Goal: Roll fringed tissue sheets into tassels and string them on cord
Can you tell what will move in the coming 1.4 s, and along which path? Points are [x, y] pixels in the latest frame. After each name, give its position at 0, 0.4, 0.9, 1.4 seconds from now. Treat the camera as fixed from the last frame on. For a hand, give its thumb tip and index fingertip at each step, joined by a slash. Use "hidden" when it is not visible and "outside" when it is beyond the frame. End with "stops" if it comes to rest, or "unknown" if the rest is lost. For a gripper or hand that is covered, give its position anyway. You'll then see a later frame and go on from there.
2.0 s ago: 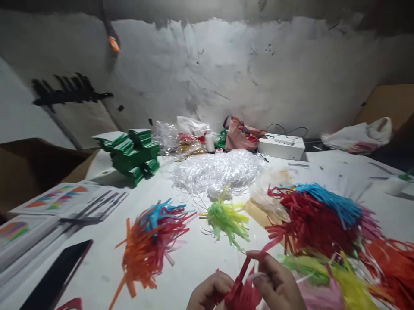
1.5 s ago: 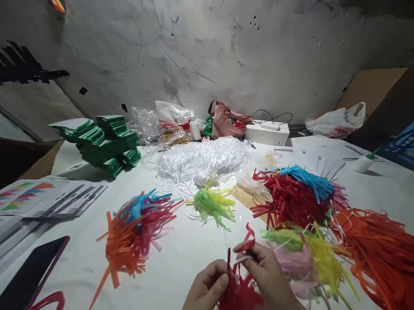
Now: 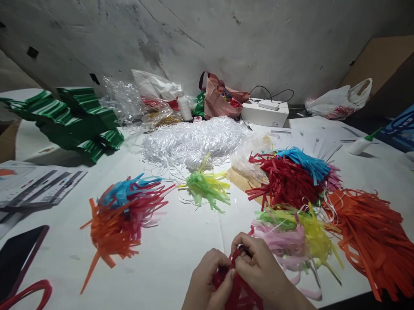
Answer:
white cord with threading tip: [242, 250] [235, 246] [234, 245] [228, 247]
left hand: [234, 268]/[232, 278] [228, 262]/[225, 273] [228, 262]/[224, 273] [225, 262]/[224, 272]
right hand: [241, 267]/[232, 262] [237, 247]/[229, 248] [242, 249]/[233, 245] [241, 257]/[231, 244]

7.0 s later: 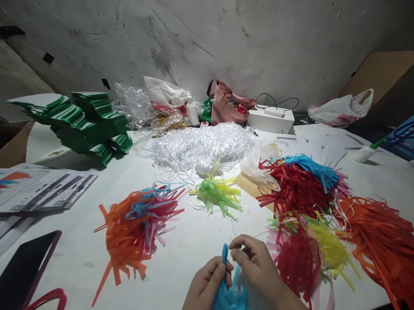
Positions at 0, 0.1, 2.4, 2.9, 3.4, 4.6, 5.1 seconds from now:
blue tissue tassel: [230, 291] [225, 293] hidden hidden outside stops
orange tissue tassel: [124, 239] [124, 239] [65, 266] [28, 289] [127, 275] [228, 295] [291, 309]
white cord with threading tip: [234, 237] [237, 243] hidden hidden hidden [251, 280] [262, 301]
left hand: [226, 262]/[229, 278] [221, 257]/[228, 268] [78, 235]/[80, 237] [36, 273]/[33, 265] [128, 270]/[120, 259] [223, 305]/[233, 300] outside/[250, 280]
right hand: [232, 251]/[231, 255] [241, 248]/[240, 262] unknown

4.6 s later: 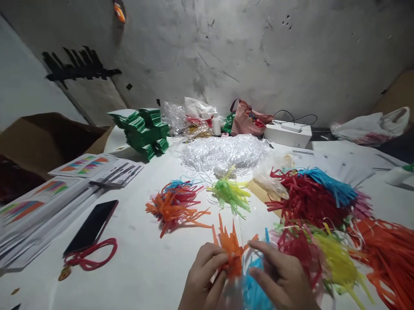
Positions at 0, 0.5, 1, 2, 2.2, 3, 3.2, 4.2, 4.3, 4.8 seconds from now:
red tissue tassel: [298, 251] [298, 251] [298, 251] [298, 251] [298, 251] [298, 251] [298, 251] [301, 281] [300, 275] [300, 238]
blue tissue tassel: [256, 288] [256, 288] [256, 288] [256, 288] [256, 288] [256, 288] [256, 288] [284, 273] [287, 268] [288, 249]
orange tissue tassel: [230, 250] [268, 257] outside [254, 294] [254, 294] [245, 284] [247, 285] [270, 257] [270, 253] [277, 231]
white cord with threading tip: [249, 252] [255, 264] [254, 262] [254, 258] [255, 257] [251, 247] [256, 234] [197, 225] [200, 225] [237, 226]
left hand: [225, 267]/[233, 265] [246, 274]/[248, 252] outside/[232, 282] [250, 266]/[256, 276] [250, 266]/[255, 279] [238, 248]/[243, 261] [241, 250]/[245, 264] [179, 222]/[178, 229] [185, 224]/[183, 230] [222, 191]/[221, 183]
right hand: [252, 269]/[246, 256] [262, 272]/[255, 275] [282, 270]/[274, 272] [251, 258]/[246, 265] [252, 265]/[247, 265] [262, 258]/[254, 253] [256, 255]/[251, 242] [288, 228]/[282, 226] [288, 227]/[282, 220] [241, 230]/[236, 239]

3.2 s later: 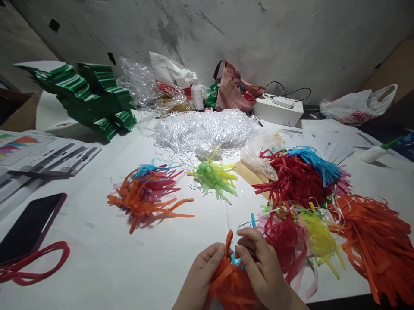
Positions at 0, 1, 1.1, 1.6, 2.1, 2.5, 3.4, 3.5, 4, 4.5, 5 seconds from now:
red tissue tassel: [283, 239] [290, 272] [289, 268] [298, 243] stops
blue tissue tassel: [241, 257] [271, 263] [275, 259] [275, 236] stops
orange tissue tassel: [232, 282] [257, 244] [257, 240] [265, 214] stops
green tissue tassel: [212, 177] [212, 177] [212, 177] [212, 179] [214, 194] [216, 223] [228, 232] [227, 233] [232, 260] [233, 263] [228, 260]
white cord with threading tip: [242, 226] [170, 222] [175, 221] [221, 216] [229, 216] [236, 217] hidden hidden hidden hidden [232, 231]
left hand: [225, 246]/[230, 258] [142, 224]/[145, 229] [150, 225]/[152, 230] [203, 178]/[201, 169] [197, 200]/[209, 195] [203, 235]/[216, 231] [217, 248]/[219, 231] [227, 250]/[228, 235] [229, 253]/[230, 248] [231, 253]/[232, 251] [224, 242]/[222, 243]
right hand: [242, 250]/[237, 236] [276, 214]/[270, 211] [276, 213]/[270, 206] [226, 221]/[220, 229] unknown

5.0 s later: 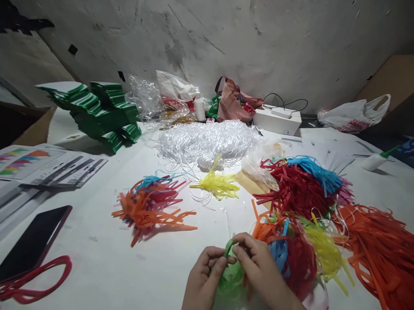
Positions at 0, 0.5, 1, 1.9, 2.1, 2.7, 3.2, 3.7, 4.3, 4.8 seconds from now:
green tissue tassel: [231, 276] [229, 276] [233, 275] [243, 230] stops
yellow tissue tassel: [217, 183] [217, 183] [217, 183] [217, 183] [208, 179] [197, 220] outside outside outside [245, 309]
white cord with threading tip: [235, 245] [232, 243] [228, 223] [201, 219] [182, 211] [203, 232] [232, 259] [243, 249] [243, 257] [242, 259]
left hand: [227, 257]/[225, 257] [223, 253]/[218, 252] [230, 260]/[227, 259] [196, 227]/[197, 226] [186, 217]/[188, 216] [190, 220]/[195, 214] [220, 269]/[227, 280] [236, 274]/[234, 275] [240, 278]/[237, 277] [237, 281]/[238, 277]
right hand: [235, 248]/[231, 251] [241, 256]/[235, 251] [232, 255]/[229, 241] [212, 218]/[207, 223] [207, 188]/[207, 184] [203, 234]/[204, 241] [222, 269]/[217, 263] [241, 263]/[237, 253] [236, 267]/[233, 267] [236, 260]/[240, 274]

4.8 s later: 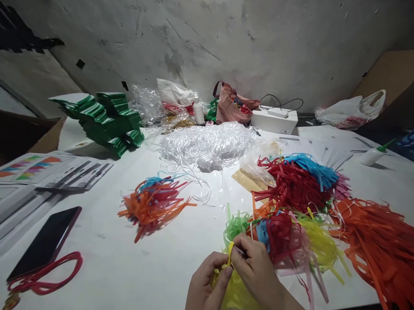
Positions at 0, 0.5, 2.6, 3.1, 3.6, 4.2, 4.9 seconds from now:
yellow tissue tassel: [235, 286] [230, 277] hidden hidden [254, 236] stops
orange tissue tassel: [146, 210] [146, 210] [122, 226] [112, 240] stops
blue tissue tassel: [151, 182] [151, 182] [151, 182] [152, 188] [159, 200] [153, 209] [147, 211]
red tissue tassel: [166, 194] [166, 194] [166, 194] [163, 198] [171, 215] [167, 224] [167, 219]
pink tissue tassel: hidden hidden [159, 199] [168, 198] [184, 212] [201, 230] [236, 266]
white cord with threading tip: [238, 250] [229, 253] hidden hidden hidden [224, 207] [257, 241]
left hand: [232, 268]/[234, 266] [224, 256]/[221, 255] [145, 248]/[163, 228] [154, 183]/[152, 181] [163, 209]/[165, 196] [156, 212]/[156, 207] [234, 265]/[237, 269]

